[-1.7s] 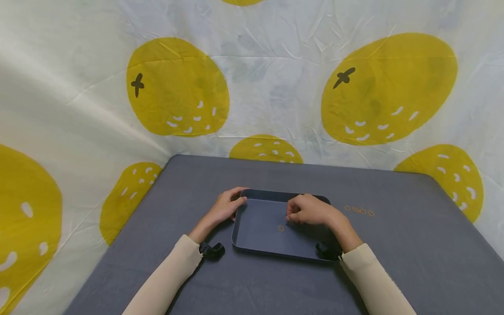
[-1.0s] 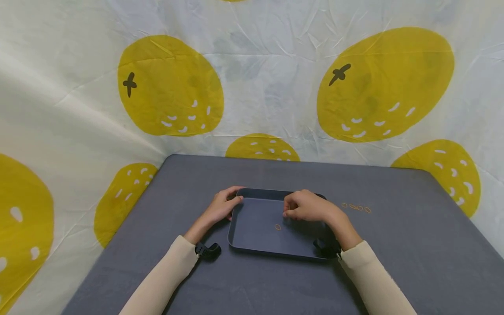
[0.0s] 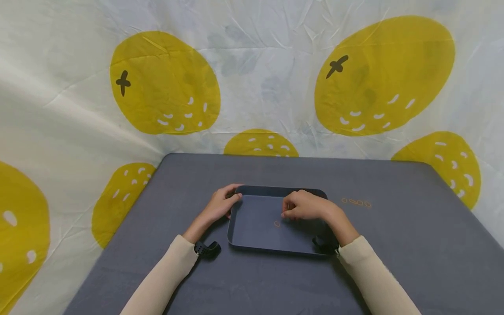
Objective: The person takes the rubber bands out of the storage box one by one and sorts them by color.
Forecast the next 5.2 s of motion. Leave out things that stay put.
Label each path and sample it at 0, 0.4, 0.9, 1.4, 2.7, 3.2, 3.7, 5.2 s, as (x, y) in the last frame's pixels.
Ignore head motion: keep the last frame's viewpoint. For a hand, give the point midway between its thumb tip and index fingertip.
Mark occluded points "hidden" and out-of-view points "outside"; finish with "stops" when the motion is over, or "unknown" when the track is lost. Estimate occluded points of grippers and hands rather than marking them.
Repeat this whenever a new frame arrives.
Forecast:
orange rubber band: (276, 225) (276, 225) (276, 225) (276, 225) (276, 225) (276, 225) (278, 223) (370, 202)
right hand: (289, 218) (285, 221) (285, 221) (289, 214) (288, 215) (287, 223) (284, 225) (378, 205)

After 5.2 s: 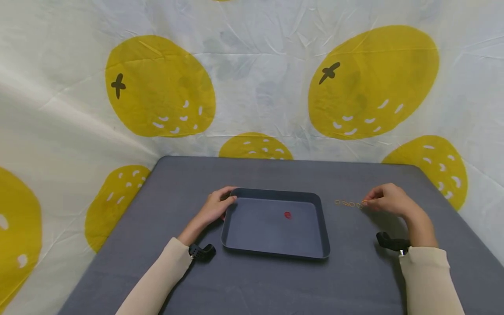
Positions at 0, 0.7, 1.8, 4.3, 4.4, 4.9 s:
right hand: (369, 206) (373, 205) (293, 215) unknown

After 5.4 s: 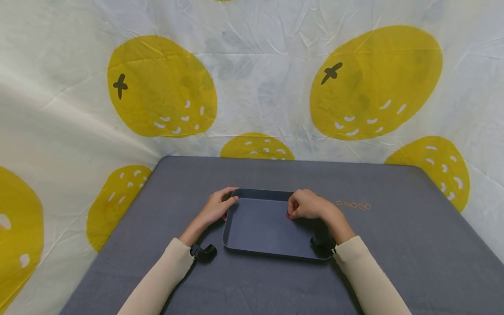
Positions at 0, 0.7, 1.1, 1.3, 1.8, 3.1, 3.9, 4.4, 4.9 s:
red rubber band: (289, 214) (299, 212) (339, 213) (339, 213) (339, 213) (339, 213) hidden hidden hidden
red rubber band: (289, 214) (299, 208) (330, 205) (342, 207) (351, 216) stops
right hand: (296, 218) (307, 208) (337, 207) (351, 210) (359, 214) (338, 203) (301, 210) (299, 216) (299, 219)

